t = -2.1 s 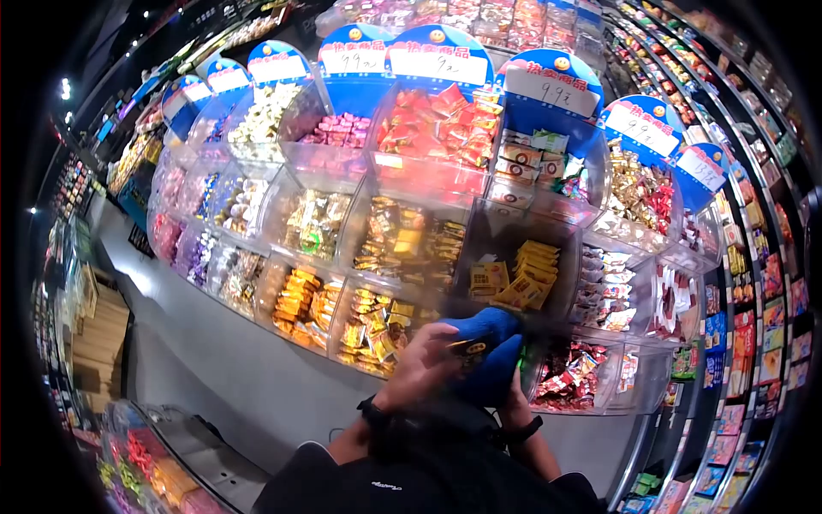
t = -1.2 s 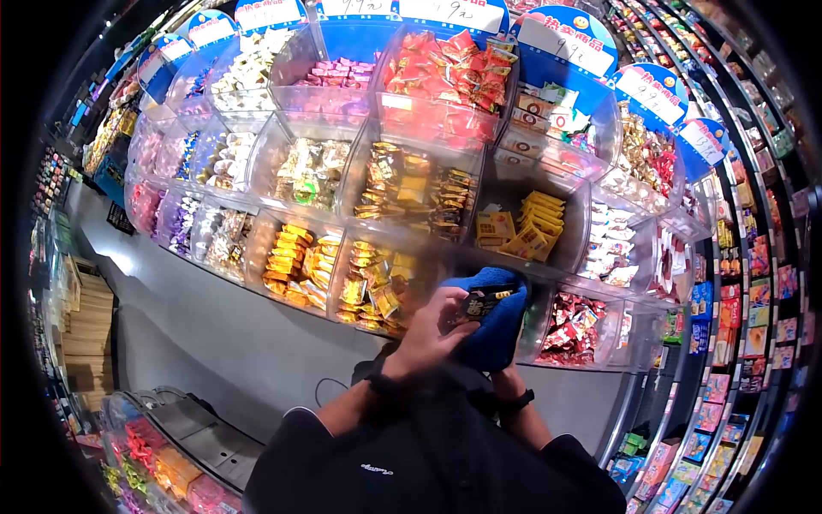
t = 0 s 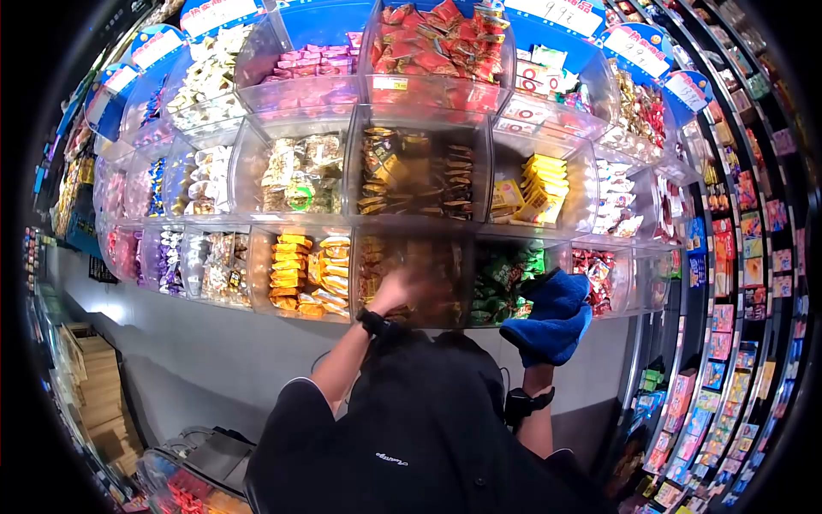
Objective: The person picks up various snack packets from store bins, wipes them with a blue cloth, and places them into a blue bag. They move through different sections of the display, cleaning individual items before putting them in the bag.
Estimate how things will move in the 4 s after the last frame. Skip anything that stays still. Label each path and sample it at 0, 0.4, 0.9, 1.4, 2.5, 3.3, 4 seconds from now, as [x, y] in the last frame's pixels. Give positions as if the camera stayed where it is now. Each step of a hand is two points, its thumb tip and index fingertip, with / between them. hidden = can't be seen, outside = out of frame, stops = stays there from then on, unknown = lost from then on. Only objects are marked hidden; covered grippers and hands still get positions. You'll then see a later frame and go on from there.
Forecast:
blue cleaning cloth: hidden hidden hidden [478, 274] [587, 294] [638, 300] [576, 296]
orange-gold snack packet: hidden hidden [415, 268] [492, 291] [578, 320] [476, 293] [385, 269]
left hand: [430, 283]/[429, 272] [453, 287]/[437, 263] [424, 279]/[420, 275] [488, 281]/[490, 271] [596, 321]/[579, 292] [489, 299]/[477, 285] [405, 285]/[396, 276]

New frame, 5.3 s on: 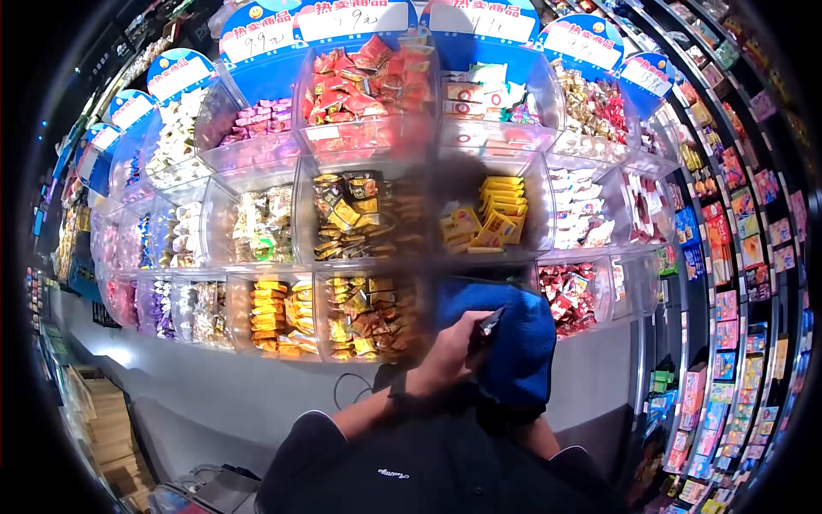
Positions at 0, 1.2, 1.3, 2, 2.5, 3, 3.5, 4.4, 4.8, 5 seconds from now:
blue cleaning cloth: [514, 341] [618, 340] [614, 339] [596, 321] [569, 315] [565, 312] [597, 302] [638, 313] [647, 305] [633, 302]
gold and brown snack packet: [485, 329] [566, 335] [562, 333] [367, 319] hidden hidden hidden hidden hidden hidden
gold and brown snack packet: hidden hidden hidden hidden hidden [382, 301] [427, 303] [597, 291] [615, 295] [599, 291]
left hand: [492, 348]/[493, 316] [583, 341]/[566, 314] [575, 339]/[561, 314] [388, 324]/[364, 315] [397, 330]/[393, 324] [390, 318]/[389, 320] [430, 308]/[425, 305] [603, 303]/[592, 290] [584, 302]/[573, 278] [607, 308]/[596, 278]
right hand: [486, 343]/[491, 327] [597, 339]/[596, 321] [591, 337]/[591, 319] [591, 313]/[597, 288] [596, 290]/[567, 290] [591, 305]/[568, 305] [611, 269]/[585, 279] [619, 304]/[621, 282] [628, 294]/[633, 272] [615, 305]/[616, 288]

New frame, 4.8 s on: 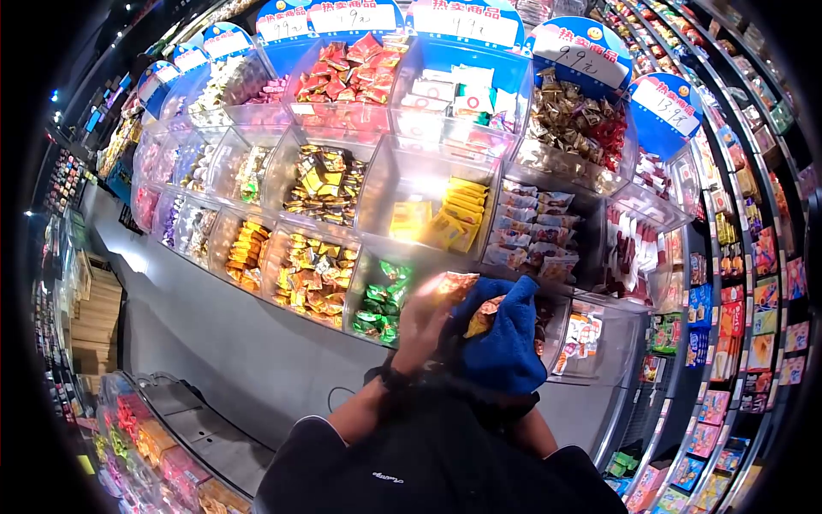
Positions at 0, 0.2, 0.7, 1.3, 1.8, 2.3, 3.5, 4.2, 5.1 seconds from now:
blue cleaning cloth: [503, 339] [501, 334] [477, 313] [416, 313] hidden hidden [521, 366] [554, 375] [550, 356]
gold and brown snack packet: [480, 315] [468, 305] [432, 314] [382, 308] [300, 254] [309, 240] hidden hidden hidden
left hand: [452, 312]/[446, 281] [478, 331]/[467, 287] [439, 333]/[436, 297] [386, 318]/[383, 289] [308, 259]/[300, 251] [319, 258]/[315, 245] [416, 305]/[421, 286] [521, 370]/[531, 341] [524, 363]/[530, 330]
right hand: [478, 313]/[490, 287] [474, 326]/[479, 305] [447, 304]/[449, 291] [386, 292]/[391, 287] unknown

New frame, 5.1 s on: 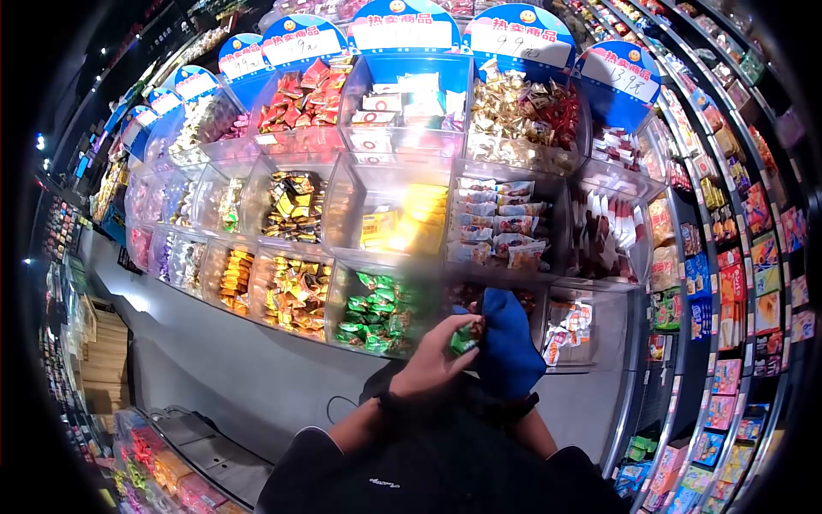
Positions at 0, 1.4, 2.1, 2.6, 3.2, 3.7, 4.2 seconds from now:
blue cleaning cloth: [507, 344] [495, 343] [527, 364] [560, 362] [587, 352] [607, 351] [603, 356]
green snack packet: [465, 338] [376, 276] hidden hidden hidden hidden hidden
red snack packet: hidden hidden hidden hidden [544, 334] [579, 348] [577, 349]
left hand: [480, 354]/[482, 320] [379, 278]/[381, 270] [451, 339]/[463, 329] [485, 340]/[492, 327] [543, 344]/[540, 327] [576, 361]/[573, 339] [570, 351]/[563, 326]
right hand: [480, 323]/[479, 312] [490, 364]/[506, 350] [515, 395]/[534, 386] [556, 388]/[568, 378] [572, 350]/[567, 335] [585, 355]/[587, 332] [586, 354]/[582, 330]

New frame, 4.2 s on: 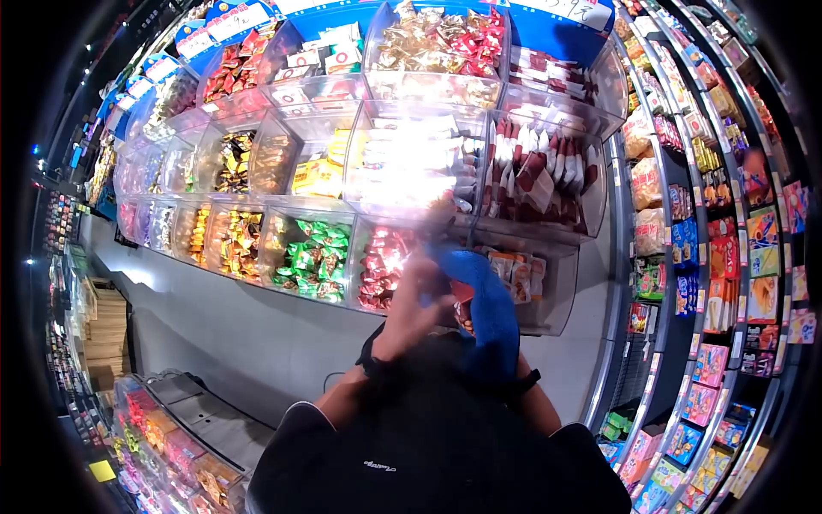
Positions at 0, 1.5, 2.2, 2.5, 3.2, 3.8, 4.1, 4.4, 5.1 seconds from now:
blue cleaning cloth: [488, 311] [477, 312] [475, 309] [404, 247] [393, 264] [454, 317] [513, 299] [564, 301] [603, 302]
red snack packet: [460, 298] [397, 234] hidden hidden hidden hidden hidden hidden hidden
white printed snack packet: [438, 195] [438, 195] [435, 181] [446, 245] [405, 245] [451, 273] [493, 276] [519, 286] [554, 304]
left hand: [451, 300]/[441, 268] [402, 240]/[405, 224] [427, 187]/[431, 173] [413, 254]/[423, 228] [365, 243]/[373, 220] [419, 274]/[417, 225] [479, 291]/[483, 252] [548, 317]/[533, 272] [560, 318]/[563, 292]
right hand: [462, 305]/[461, 275] [496, 291]/[491, 279] [502, 294]/[497, 270] [402, 221]/[423, 203] [372, 238]/[391, 209] [435, 275]/[451, 249] [486, 288]/[495, 257] [550, 283]/[552, 255] [597, 275]/[593, 276]

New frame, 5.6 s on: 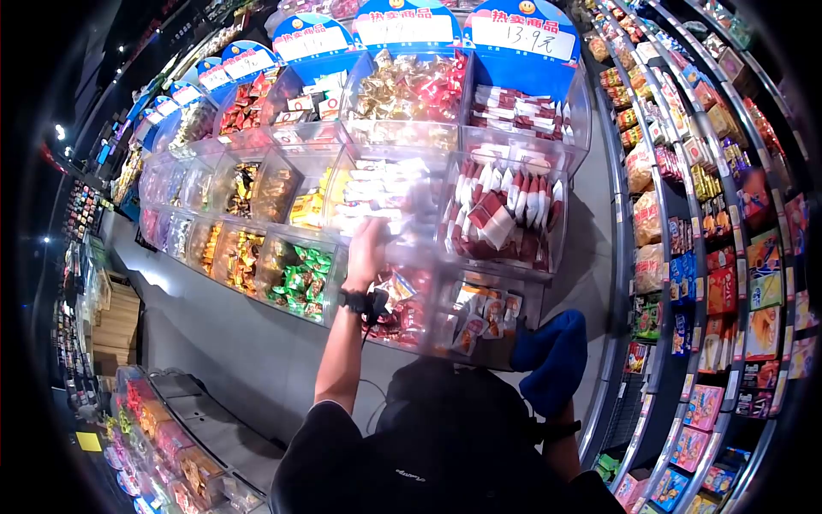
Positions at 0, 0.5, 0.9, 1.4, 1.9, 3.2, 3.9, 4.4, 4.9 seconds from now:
blue cleaning cloth: [552, 360] [531, 365] [529, 366] [518, 344] [528, 350] [577, 356] [541, 365] [533, 347] [537, 372]
white printed snack packet: hidden hidden [407, 203] [411, 240] [502, 325] [525, 328] [530, 336] [420, 251] [393, 209]
left hand: [385, 239]/[387, 222] [401, 219]/[406, 207] [403, 220]/[406, 207] [395, 255]/[393, 246] [492, 332]/[494, 307] [528, 355]/[526, 325] [519, 359]/[520, 326] [412, 262]/[405, 242] [384, 216]/[387, 199]
right hand: [528, 360]/[555, 324] [512, 358]/[558, 332] [510, 353]/[564, 332] [506, 332]/[527, 310] [514, 333]/[520, 307] [561, 340]/[562, 341] [540, 323]/[537, 322] [527, 336]/[540, 316] [601, 357]/[573, 367]

